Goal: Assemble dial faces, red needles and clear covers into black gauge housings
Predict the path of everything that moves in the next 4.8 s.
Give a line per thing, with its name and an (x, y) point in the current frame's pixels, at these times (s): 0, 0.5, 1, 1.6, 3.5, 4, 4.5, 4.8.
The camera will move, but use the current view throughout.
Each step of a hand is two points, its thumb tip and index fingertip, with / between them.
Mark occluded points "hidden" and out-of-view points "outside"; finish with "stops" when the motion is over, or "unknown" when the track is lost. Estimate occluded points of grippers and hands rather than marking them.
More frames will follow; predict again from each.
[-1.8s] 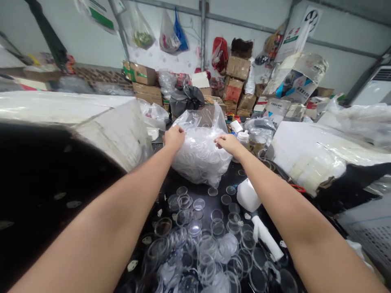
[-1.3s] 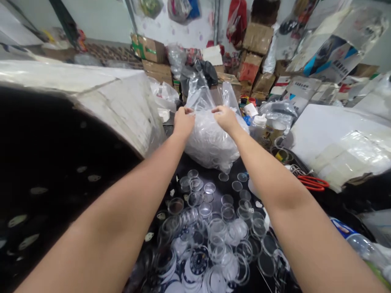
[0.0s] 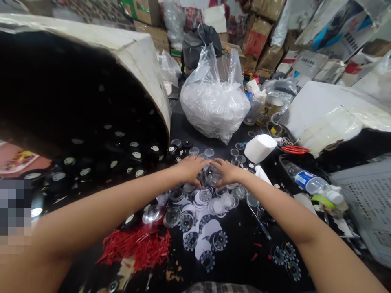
handful of clear round covers: (210, 174) (208, 170) (209, 166) (210, 163) hidden hidden hidden hidden
left hand: (200, 187)/(210, 160) (199, 175)/(208, 162) (199, 181)/(213, 158) (210, 170)/(208, 156) unknown
right hand: (216, 189)/(209, 161) (212, 177)/(208, 160) (213, 171)/(209, 157) (214, 168)/(210, 151) (214, 74)/(213, 68) unknown

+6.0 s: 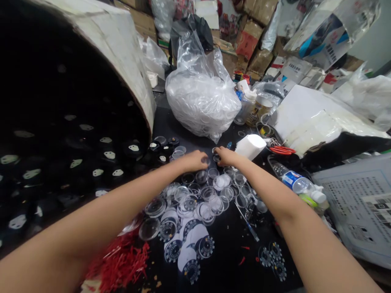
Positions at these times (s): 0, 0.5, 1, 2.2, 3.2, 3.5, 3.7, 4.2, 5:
handful of clear round covers: hidden (220, 187) (226, 186) (219, 174) (208, 75) hidden hidden hidden hidden
left hand: (207, 165)/(206, 157) (207, 209)/(216, 174) (210, 200)/(220, 173) (219, 172)/(218, 167) unknown
right hand: (219, 164)/(214, 154) (232, 218)/(219, 178) (230, 211)/(235, 179) (216, 182)/(219, 162) (204, 76)/(208, 66) (217, 74)/(218, 67) (220, 87)/(215, 85) (214, 164)/(215, 158) unknown

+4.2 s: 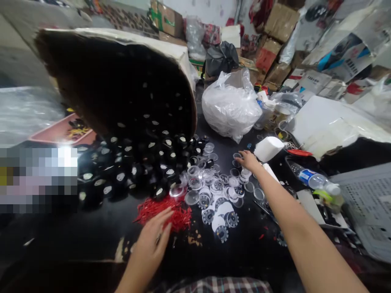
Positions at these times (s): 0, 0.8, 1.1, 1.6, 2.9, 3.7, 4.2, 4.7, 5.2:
black gauge housing: (159, 192) (159, 192) (170, 208) (189, 238) (190, 232) (192, 225) (191, 229) (172, 242) (163, 237)
black printed dial face: hidden hidden hidden hidden (213, 208) (193, 226) (191, 227) (176, 232) (159, 237)
left hand: (167, 226)/(172, 214) (148, 212)/(149, 198) (174, 178)/(167, 165) (184, 242)/(186, 228) (179, 225)/(190, 218) (182, 225)/(187, 217) (188, 232)/(189, 219) (172, 251)/(171, 231) (159, 237)/(159, 229)

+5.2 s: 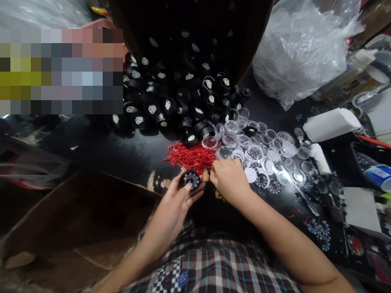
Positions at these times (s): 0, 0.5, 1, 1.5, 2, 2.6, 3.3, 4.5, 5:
black gauge housing: (191, 181) (186, 181) (197, 179) (210, 177) (211, 177) (210, 177) (217, 179) (216, 190) hidden
black printed dial face: (192, 180) (187, 180) (197, 177) (211, 175) (215, 177) (212, 176) (218, 179) hidden hidden
left hand: (192, 180)/(192, 172) (188, 180)/(189, 174) (198, 180)/(202, 176) (208, 177)/(205, 165) (215, 184)/(214, 173) (214, 183)/(214, 172) (216, 178)/(216, 172) (222, 195)/(222, 184) (169, 164)/(165, 150)
right hand: (214, 170)/(215, 172) (216, 178)/(216, 180) (214, 182)/(214, 184) (216, 182)/(218, 187) (220, 183)/(221, 190) (218, 185)/(220, 191) (241, 167)/(241, 165) (223, 171)/(224, 187) (201, 187)/(202, 194)

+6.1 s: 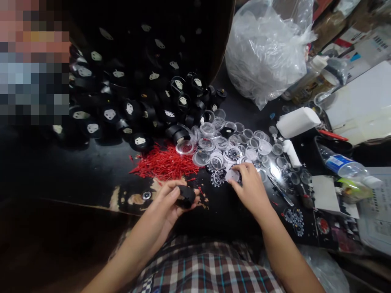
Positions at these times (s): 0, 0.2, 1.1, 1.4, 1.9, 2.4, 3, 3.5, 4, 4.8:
black gauge housing: (185, 196) (186, 193) (193, 187) (194, 193) (195, 198) (175, 201) (166, 195) (170, 191) (187, 187) (185, 197)
black printed dial face: (232, 176) (234, 172) (194, 190) (196, 196) (195, 201) (173, 203) (163, 196) (167, 193) (185, 188) hidden
left hand: (178, 185)/(184, 185) (178, 183)/(190, 181) (189, 186)/(192, 175) (193, 193)/(196, 179) (198, 203)/(199, 189) (177, 201)/(177, 189) (167, 195)/(169, 185) (172, 193)/(177, 183) (190, 191)/(189, 179) (188, 206)/(188, 189)
right hand: (233, 179)/(232, 171) (236, 169)/(237, 170) (201, 180)/(204, 183) (202, 187)/(206, 190) (202, 197)/(206, 193) (202, 189)/(204, 192) (200, 189)/(201, 192) (192, 193)/(194, 195) (194, 192)/(194, 199) (193, 200)/(201, 213)

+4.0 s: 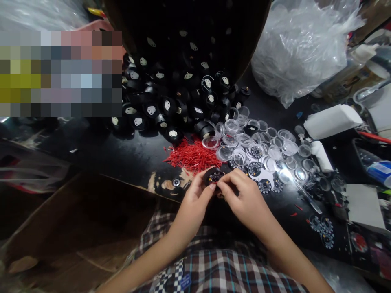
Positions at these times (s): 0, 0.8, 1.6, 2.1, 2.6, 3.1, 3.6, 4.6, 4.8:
black gauge housing: (213, 177) (213, 185) (210, 184) (218, 183) (217, 172) (222, 187) hidden hidden hidden
clear round gauge cover: hidden hidden hidden (256, 141) (217, 169) hidden hidden hidden hidden
black gauge housing: (172, 134) (172, 134) (172, 134) (172, 134) (172, 134) (172, 134) (172, 134) (203, 184) (211, 180)
black printed dial face: hidden hidden hidden hidden hidden hidden hidden (252, 164) (232, 170)
left hand: (215, 181)/(214, 170) (215, 194)/(215, 179) (210, 184)/(210, 178) (212, 176)/(217, 174) (212, 166)/(219, 169) (229, 191)/(229, 177) (135, 187)/(130, 170) (195, 174)/(208, 173) (201, 171)/(214, 169)
right hand: (220, 182)/(219, 189) (219, 190)/(227, 201) (218, 185)/(215, 189) (256, 144)/(257, 137) (225, 180)/(218, 173) (227, 162)/(229, 181) (202, 180)/(202, 188) (257, 163)/(253, 165) (239, 170)/(236, 165)

